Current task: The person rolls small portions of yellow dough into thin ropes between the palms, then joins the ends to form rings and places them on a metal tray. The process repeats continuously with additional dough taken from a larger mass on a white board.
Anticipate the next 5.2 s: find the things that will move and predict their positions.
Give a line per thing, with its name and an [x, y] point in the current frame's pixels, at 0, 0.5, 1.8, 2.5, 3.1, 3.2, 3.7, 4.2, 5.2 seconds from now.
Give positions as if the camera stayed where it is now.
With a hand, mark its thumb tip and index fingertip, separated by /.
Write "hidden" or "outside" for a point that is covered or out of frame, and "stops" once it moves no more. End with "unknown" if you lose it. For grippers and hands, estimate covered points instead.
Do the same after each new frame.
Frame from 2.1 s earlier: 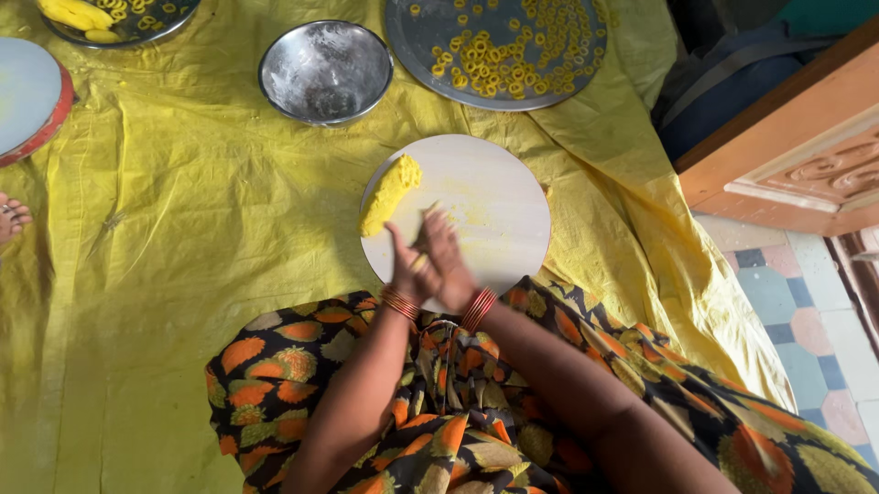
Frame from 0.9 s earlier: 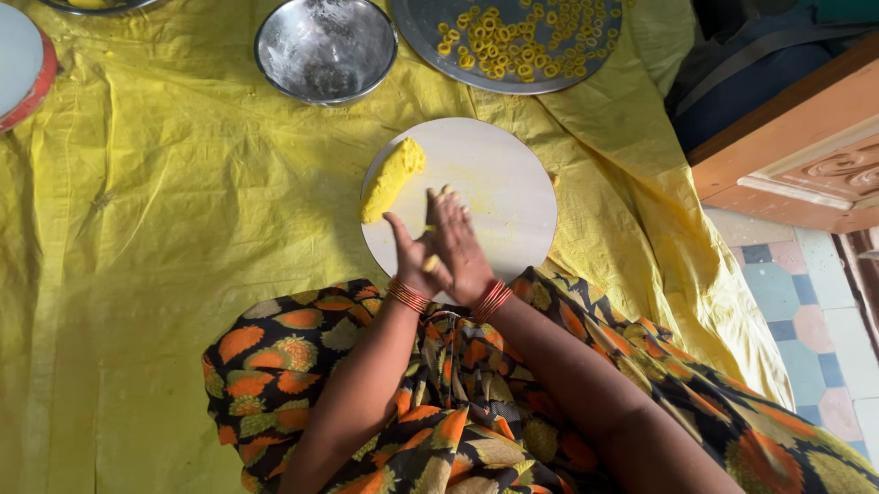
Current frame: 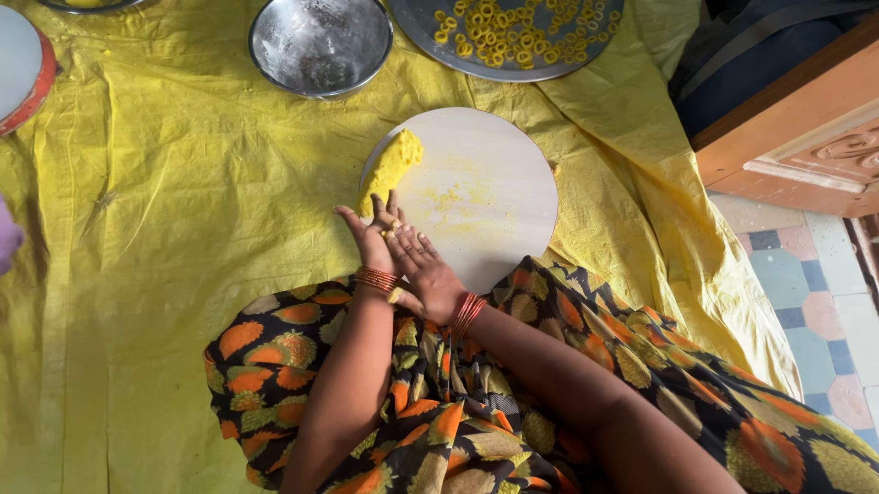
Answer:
thin yellow dough rope: [423, 225] [420, 225] [407, 250] [449, 236] [457, 235] [440, 255] [427, 235] [426, 234] [441, 234]
short yellow dough piece: hidden hidden hidden hidden hidden [469, 223] [521, 209] [514, 214] [494, 208]
left hand: [334, 211]/[378, 190] [376, 202]/[437, 207] [349, 211]/[398, 184] [440, 232]/[445, 235] [448, 235]/[451, 241] [448, 236]/[451, 240] [419, 223]/[429, 218] [417, 227]/[430, 222] [437, 231]/[434, 231]
right hand: [389, 293]/[393, 232] [423, 251]/[425, 206] [418, 251]/[410, 227] [458, 237]/[452, 198] [458, 241]/[450, 201] [463, 232]/[454, 197] [509, 210]/[515, 207] [514, 212]/[511, 201] [453, 236]/[453, 219]

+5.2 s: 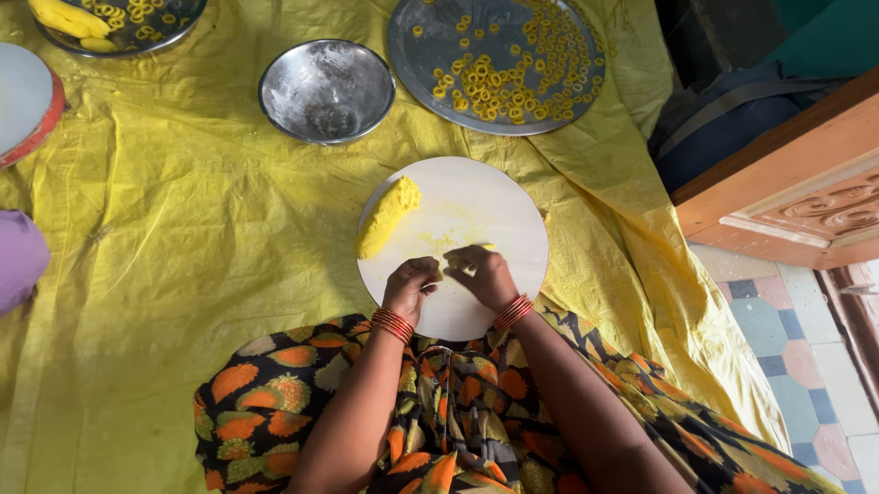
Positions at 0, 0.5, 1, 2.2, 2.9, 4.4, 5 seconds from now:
thin yellow dough rope: [438, 269] [431, 270] [414, 283] hidden [405, 255] [413, 251] [411, 245]
left hand: [434, 267]/[431, 266] [393, 249]/[429, 239] [362, 247]/[418, 221] [358, 223]/[408, 204] [359, 221]/[410, 202] [368, 222]/[440, 220] [367, 222]/[440, 219]
right hand: [450, 272]/[450, 255] [434, 271]/[435, 262] [433, 275]/[427, 262] [402, 207]/[418, 170] [403, 201]/[419, 168] [408, 192]/[416, 169] [418, 206]/[421, 169]

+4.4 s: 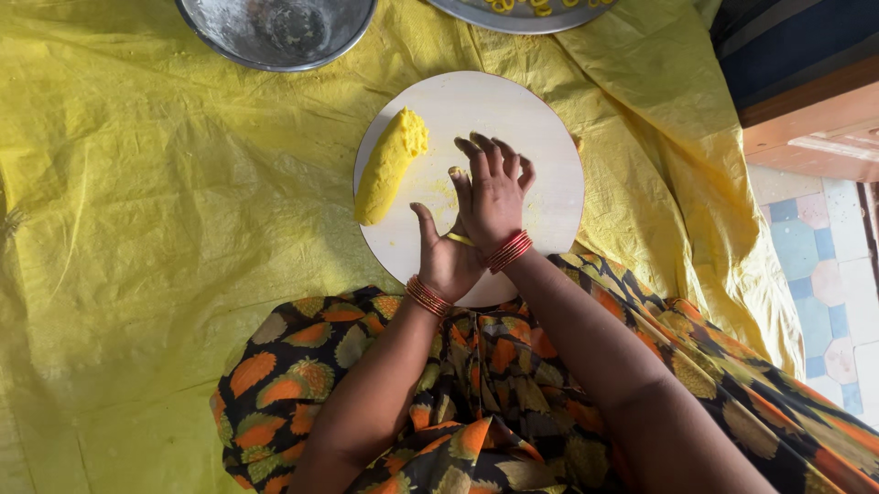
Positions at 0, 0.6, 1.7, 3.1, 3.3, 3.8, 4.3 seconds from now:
thin yellow dough rope: [460, 239] [458, 231] hidden hidden [412, 222] [416, 220] [407, 233]
left hand: [406, 208]/[481, 193] [404, 209]/[482, 192] [394, 212]/[471, 189] [349, 205]/[403, 158] [357, 209]/[411, 165] [341, 198]/[406, 147] [354, 197]/[419, 149]
right hand: [454, 173]/[459, 143] [462, 186]/[466, 142] [444, 191]/[459, 131] [406, 295]/[407, 225] [402, 267]/[413, 198] [474, 240]/[441, 204] [435, 276]/[436, 208]

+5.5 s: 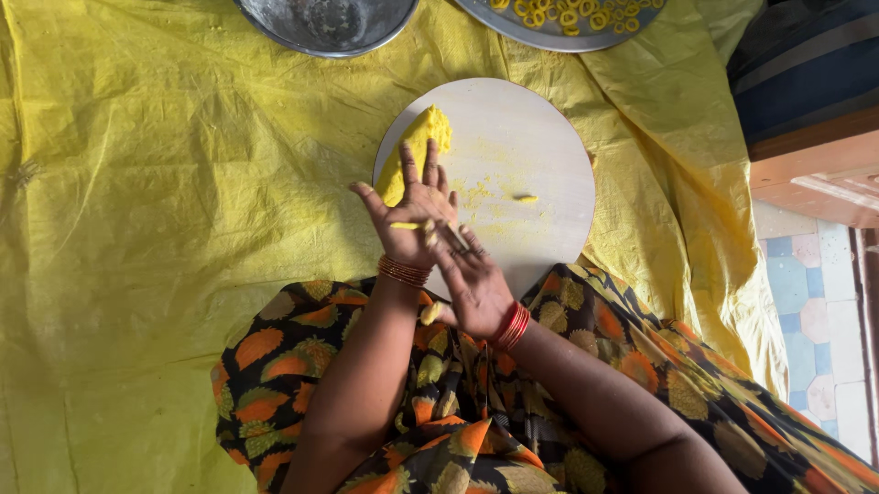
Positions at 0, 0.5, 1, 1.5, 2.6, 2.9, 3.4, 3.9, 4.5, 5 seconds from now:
thin yellow dough rope: [408, 225] [411, 223] [413, 222] [420, 210] [419, 230] [421, 232] [417, 228] [426, 224] [426, 219] [424, 229]
left hand: [348, 190]/[408, 138] [355, 184]/[412, 135] [344, 183]/[401, 133] [361, 181]/[422, 135] [354, 187]/[411, 138] [355, 187]/[411, 137] [354, 189]/[410, 138] [363, 185]/[421, 136] [368, 185]/[422, 140] [360, 181]/[418, 136]
right hand: [434, 313]/[431, 236] [436, 307]/[434, 230] [472, 272]/[471, 209] [439, 272]/[451, 205] [458, 291]/[460, 231] [433, 314]/[435, 242] [437, 293]/[436, 225] [439, 301]/[436, 227] [428, 296]/[428, 223] [461, 244]/[471, 205]

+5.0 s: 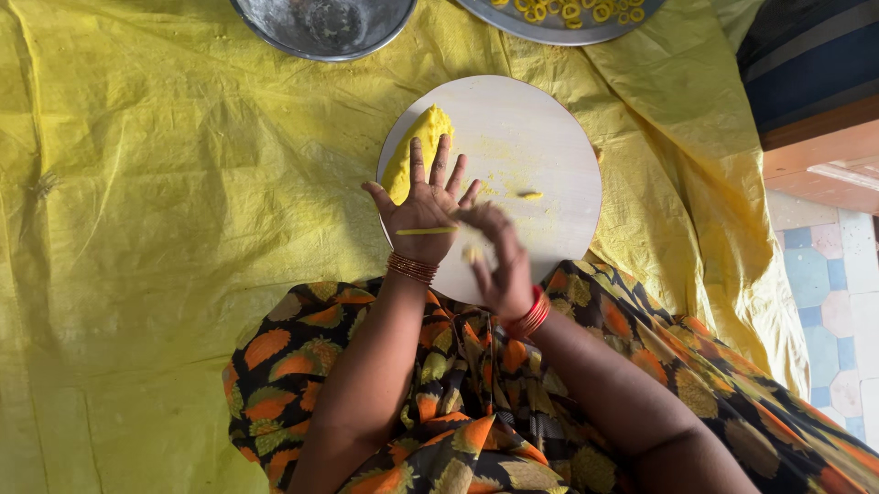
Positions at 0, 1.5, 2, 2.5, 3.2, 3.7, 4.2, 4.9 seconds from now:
thin yellow dough rope: [426, 231] [474, 196] [480, 199] [483, 204] [482, 203] [489, 206] [494, 203] [495, 201]
left hand: [361, 185]/[417, 138] [467, 192]/[473, 182] [467, 191]/[472, 179] [493, 216]/[489, 204] [478, 199]/[485, 193] [479, 200]/[484, 193] [483, 202]/[488, 197] [484, 205]/[490, 193]
right hand: [461, 244]/[470, 206] [485, 217]/[491, 205] [503, 208]/[503, 197] [502, 215]/[501, 197] [536, 198]/[530, 189] [512, 202]/[504, 204] [511, 204]/[507, 198] [510, 201]/[510, 193]

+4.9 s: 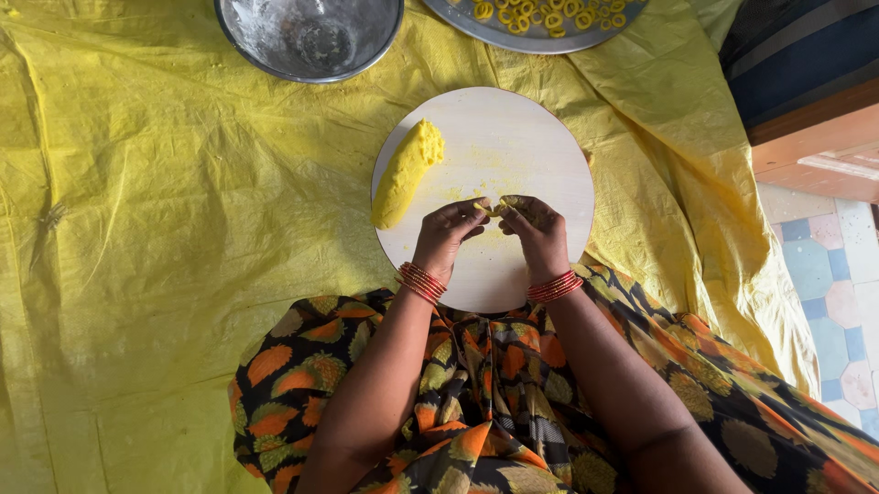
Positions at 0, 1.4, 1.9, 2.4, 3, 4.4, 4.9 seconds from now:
thin yellow dough rope: [492, 210] [489, 226] stops
left hand: [481, 214]/[486, 202] [478, 223]/[486, 223] [482, 227]/[487, 223] [478, 223]/[483, 222] [484, 221]/[484, 217] stops
right hand: [507, 210]/[506, 201] [499, 221]/[493, 209] [496, 226]/[493, 217] [505, 213]/[496, 202] [497, 223]/[496, 203] stops

